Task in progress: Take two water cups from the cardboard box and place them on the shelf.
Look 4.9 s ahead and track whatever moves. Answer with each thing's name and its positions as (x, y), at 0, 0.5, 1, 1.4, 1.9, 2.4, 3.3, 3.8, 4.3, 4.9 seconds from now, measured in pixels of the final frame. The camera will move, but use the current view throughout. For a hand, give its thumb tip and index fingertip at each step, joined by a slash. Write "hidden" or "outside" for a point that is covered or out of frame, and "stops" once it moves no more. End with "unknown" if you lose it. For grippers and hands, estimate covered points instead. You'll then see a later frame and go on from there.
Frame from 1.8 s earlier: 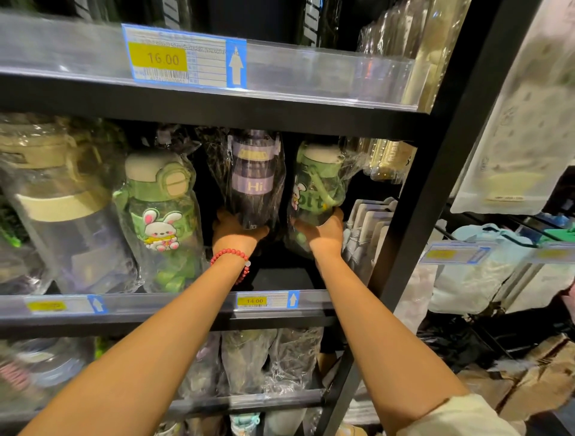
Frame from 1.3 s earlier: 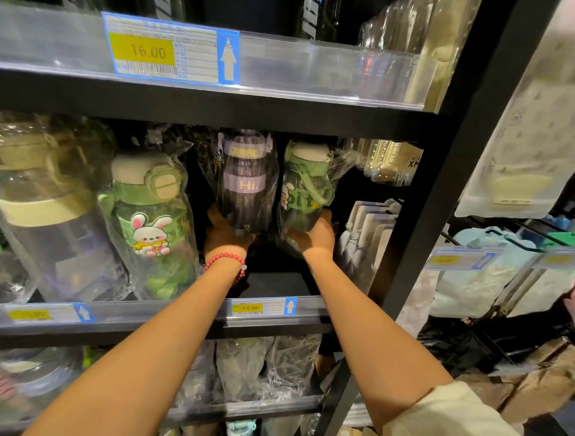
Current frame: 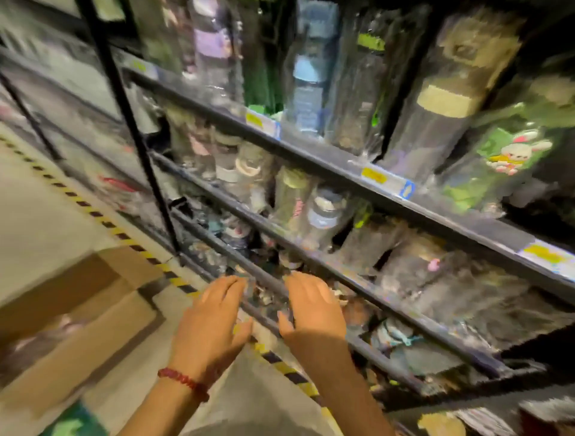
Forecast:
clear bottle with white lid and blue latch: hidden (34, 352) (34, 352) (34, 352) (34, 352) (43, 355) (3, 307) outside outside outside
pink bottle with blue handle: hidden (69, 327) (69, 327) (69, 327) (69, 327) (85, 333) (52, 279) (1, 206) outside outside
left hand: (250, 322)/(242, 287) outside outside outside (41, 343)/(26, 355) (64, 346)/(44, 370) (19, 297)/(1, 316) outside outside outside
right hand: (276, 329)/(283, 287) (42, 393)/(28, 349) (9, 322)/outside (22, 288)/(12, 280) (73, 330)/(80, 326) (70, 346)/(94, 328) (37, 291)/(59, 275) outside/(5, 204) outside outside/(17, 198)

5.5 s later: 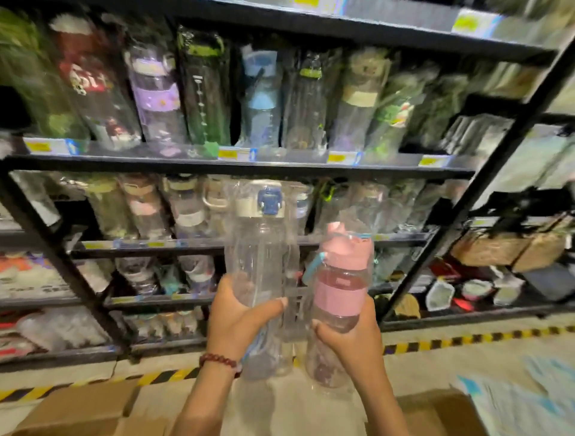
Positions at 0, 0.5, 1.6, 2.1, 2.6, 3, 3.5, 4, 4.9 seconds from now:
clear bottle with white lid and blue latch: (261, 274) (385, 246) (445, 110) (439, 110) (434, 111) (431, 106) stops
pink bottle with blue handle: (340, 304) (450, 280) (511, 119) (492, 117) (477, 115) (462, 117) (459, 117) (465, 115) (459, 118)
left hand: (290, 301)/(253, 272) (401, 270)/(376, 245) (455, 141)/(439, 122) unknown
right hand: (311, 322)/(342, 294) (419, 296)/(454, 280) (469, 134)/(512, 121) unknown

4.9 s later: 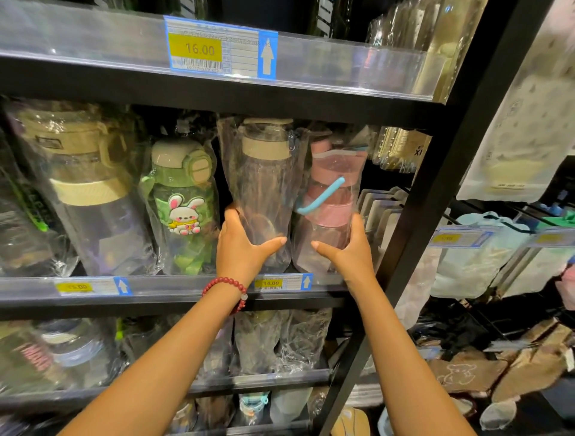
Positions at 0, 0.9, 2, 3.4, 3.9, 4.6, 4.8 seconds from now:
green bunny bottle with strap: (183, 209) (183, 209) (183, 209) (194, 204) (160, 204) stops
left hand: (286, 237)/(245, 217) (213, 334)/(179, 282) (141, 229)/(77, 212) (45, 256)/(19, 209) outside outside outside
right hand: (312, 242)/(337, 209) (273, 307)/(305, 258) (241, 234)/(293, 205) (165, 227)/(221, 205) (115, 229)/(158, 210) outside/(52, 194) outside/(52, 195)

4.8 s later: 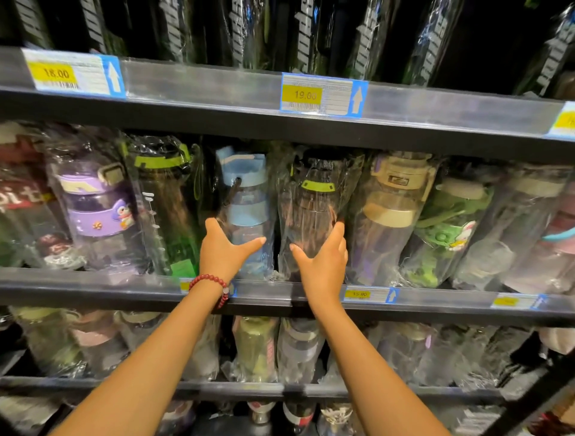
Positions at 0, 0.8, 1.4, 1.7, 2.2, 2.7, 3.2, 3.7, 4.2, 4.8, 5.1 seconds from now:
dark green bottle with lime trim: (168, 209) (168, 209) (168, 209) (175, 206) (181, 207) (176, 206) (173, 207) (164, 207) stops
left hand: (263, 235)/(225, 229) (257, 245)/(209, 212) (111, 226)/(48, 207) (125, 230)/(80, 197) (121, 231)/(91, 208) (120, 233)/(93, 209) (114, 231)/(90, 206) (126, 230)/(86, 206) outside outside outside
right hand: (294, 241)/(340, 219) (304, 251)/(349, 226) (160, 244)/(204, 208) (139, 237)/(193, 218) (150, 233)/(209, 211) (147, 232)/(205, 211) (143, 239)/(204, 211) (119, 245)/(152, 215) (13, 238)/(31, 205) (7, 221)/(52, 220) (7, 220)/(50, 221)

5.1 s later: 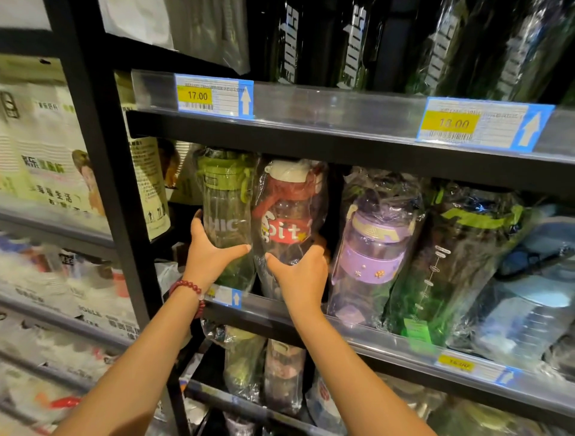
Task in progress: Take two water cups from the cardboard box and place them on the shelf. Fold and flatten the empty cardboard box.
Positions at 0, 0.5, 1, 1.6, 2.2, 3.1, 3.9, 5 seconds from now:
left hand: (249, 246)/(206, 212) (257, 245)/(217, 219) (258, 311)/(217, 273) outside unknown
right hand: (268, 251)/(301, 256) (266, 254)/(297, 257) (275, 328)/(303, 276) outside outside outside outside outside

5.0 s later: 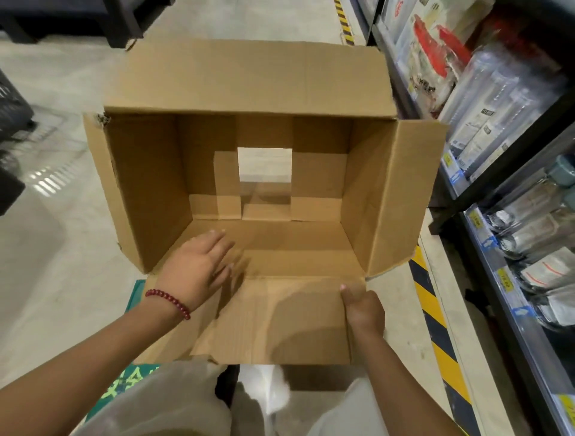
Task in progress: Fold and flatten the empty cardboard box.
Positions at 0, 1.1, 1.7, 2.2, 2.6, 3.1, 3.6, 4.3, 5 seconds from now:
brown cardboard box: (265, 202) (274, 220) (238, 207) (228, 210) (208, 204) (231, 205) (245, 197) (284, 204) (270, 199)
left hand: (234, 265)/(235, 238) (251, 213)/(273, 176) (254, 190)/(240, 146) (250, 169)/(240, 173) (233, 239)/(206, 204) (206, 293)/(256, 223) (133, 231)/(185, 194) (239, 256)/(247, 191) (250, 226)/(255, 194)
right hand: (344, 283)/(357, 297) (402, 225)/(405, 218) (261, 256)/(258, 260) (258, 254)/(239, 233) (303, 195)/(316, 173) (309, 193)/(341, 171) (275, 249)/(305, 244) (363, 279)/(362, 263) (271, 203)/(268, 186)

